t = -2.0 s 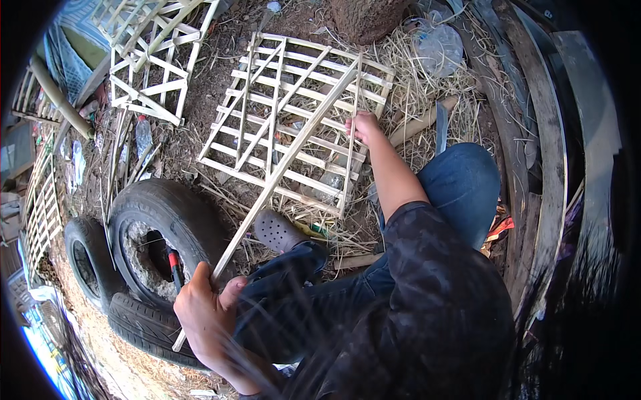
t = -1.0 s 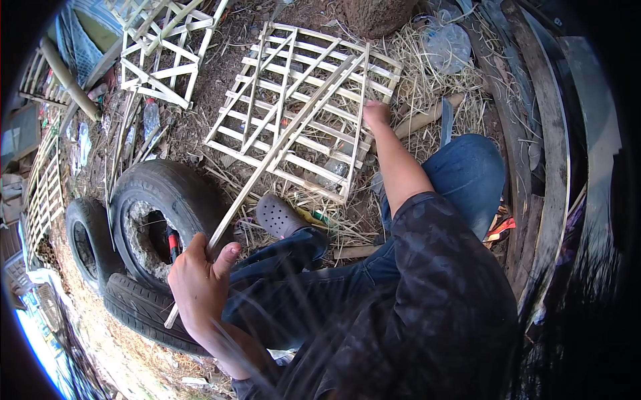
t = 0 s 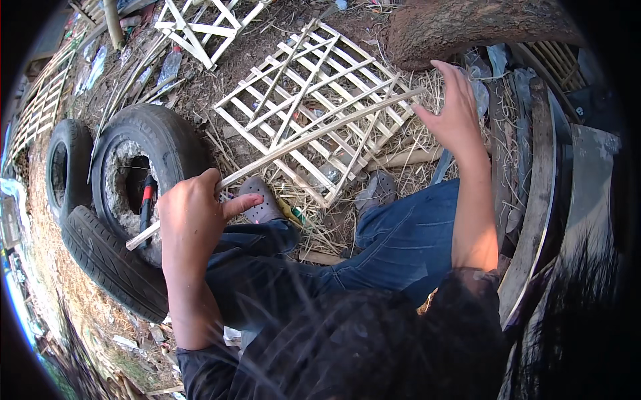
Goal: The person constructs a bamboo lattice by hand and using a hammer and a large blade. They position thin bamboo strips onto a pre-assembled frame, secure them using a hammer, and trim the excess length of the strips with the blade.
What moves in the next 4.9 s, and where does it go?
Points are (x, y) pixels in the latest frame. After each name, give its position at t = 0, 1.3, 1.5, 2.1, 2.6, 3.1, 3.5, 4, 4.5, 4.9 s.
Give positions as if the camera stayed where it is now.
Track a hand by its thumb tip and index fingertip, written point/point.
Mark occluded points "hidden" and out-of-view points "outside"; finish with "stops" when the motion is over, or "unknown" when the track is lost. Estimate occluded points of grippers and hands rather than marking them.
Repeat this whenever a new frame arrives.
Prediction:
long bamboo strip: (275, 154) (449, 3) (446, 9) (465, 17) (467, 10) (467, 11) (472, 3) (465, 3) (461, 4) (466, 7)
left hand: (261, 202)/(206, 199) (244, 203)/(220, 168) (248, 212)/(224, 173) (258, 223)/(235, 186) (264, 223)/(240, 188) (267, 227)/(245, 188) (273, 222)/(250, 185) (267, 224)/(244, 190) (264, 228)/(242, 192) (262, 228)/(238, 192)
right hand: (419, 100)/(435, 67) (457, 72)/(446, 75) (458, 73)/(448, 77) (463, 72)/(452, 74) (465, 73)/(454, 74) (466, 73)/(454, 73) (471, 77)/(461, 78) (469, 74)/(458, 77) (465, 72)/(454, 74) unknown

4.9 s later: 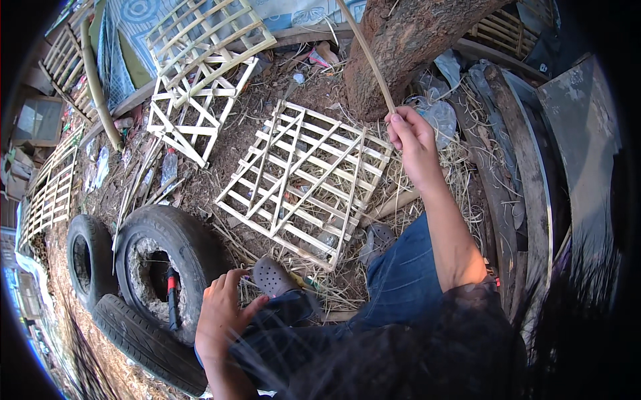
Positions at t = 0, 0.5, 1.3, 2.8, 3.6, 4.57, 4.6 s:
long bamboo strip: (374, 54) (379, 55) (378, 4) outside (346, 29) hidden hidden
left hand: (267, 299)/(243, 274) (268, 298)/(244, 274) (264, 292)/(241, 271) (263, 289)/(238, 271) (259, 293)/(238, 272) (248, 310)/(229, 286) (247, 310)/(228, 287)

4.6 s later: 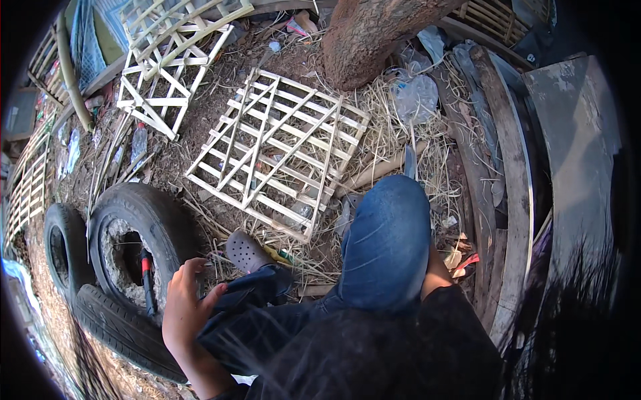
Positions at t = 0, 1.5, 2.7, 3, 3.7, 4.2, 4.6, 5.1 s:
left hand: (222, 287)/(201, 262) (278, 233)/(281, 242) (264, 220)/(276, 226) (268, 215)/(281, 219) stops
right hand: (427, 262)/(430, 263) (344, 192)/(345, 190) (378, 155)/(375, 146) (302, 230)/(314, 227) (299, 232)/(301, 234) stops

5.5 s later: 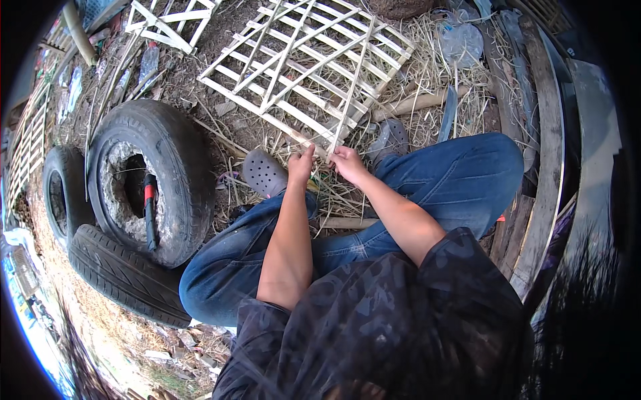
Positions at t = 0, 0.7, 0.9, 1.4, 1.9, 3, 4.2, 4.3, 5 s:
left hand: (313, 145)/(312, 152) (329, 154)/(328, 165) (322, 148)/(325, 164) (320, 148)/(324, 164) (319, 146)/(324, 163) (328, 153)/(325, 163) (329, 164)/(326, 163) stops

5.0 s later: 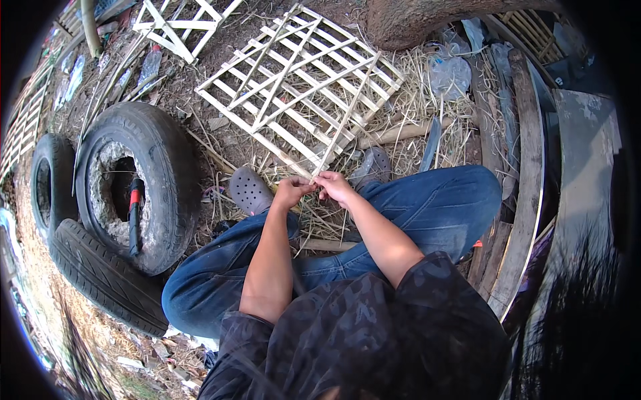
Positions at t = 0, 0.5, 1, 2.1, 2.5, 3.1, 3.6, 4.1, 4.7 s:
left hand: (313, 188)/(310, 185) (312, 187)/(309, 185) (314, 187)/(312, 185) (313, 186)/(311, 184) (314, 185)/(311, 184) (312, 188)/(309, 186) (313, 195)/(304, 187) (289, 199)/(277, 184) (241, 235)/(222, 218)
right hand: (315, 177)/(313, 179) (314, 178)/(311, 179) (315, 177)/(313, 179) (314, 176)/(312, 181) (313, 177)/(312, 182) (322, 169)/(320, 180) (334, 162)/(333, 174) (334, 156)/(335, 168) (330, 160)/(332, 169)

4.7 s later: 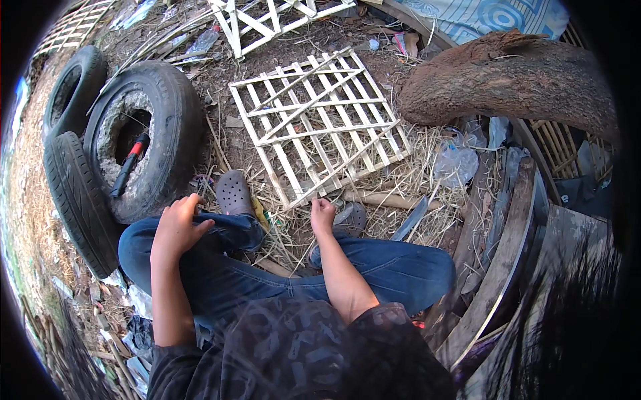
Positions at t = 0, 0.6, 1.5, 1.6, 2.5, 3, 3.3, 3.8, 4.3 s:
short thin bamboo strip: (348, 164) (347, 163) (351, 164) (349, 165) (345, 163) (348, 162) (348, 160) (349, 159) (369, 160)
right hand: (314, 198)/(312, 207) (308, 200)/(308, 208) (308, 199)/(307, 206) (308, 199)/(307, 206) (307, 194)/(305, 200) (305, 196)/(303, 204) (302, 196)/(300, 204) (301, 194)/(298, 204) (303, 185)/(299, 197)

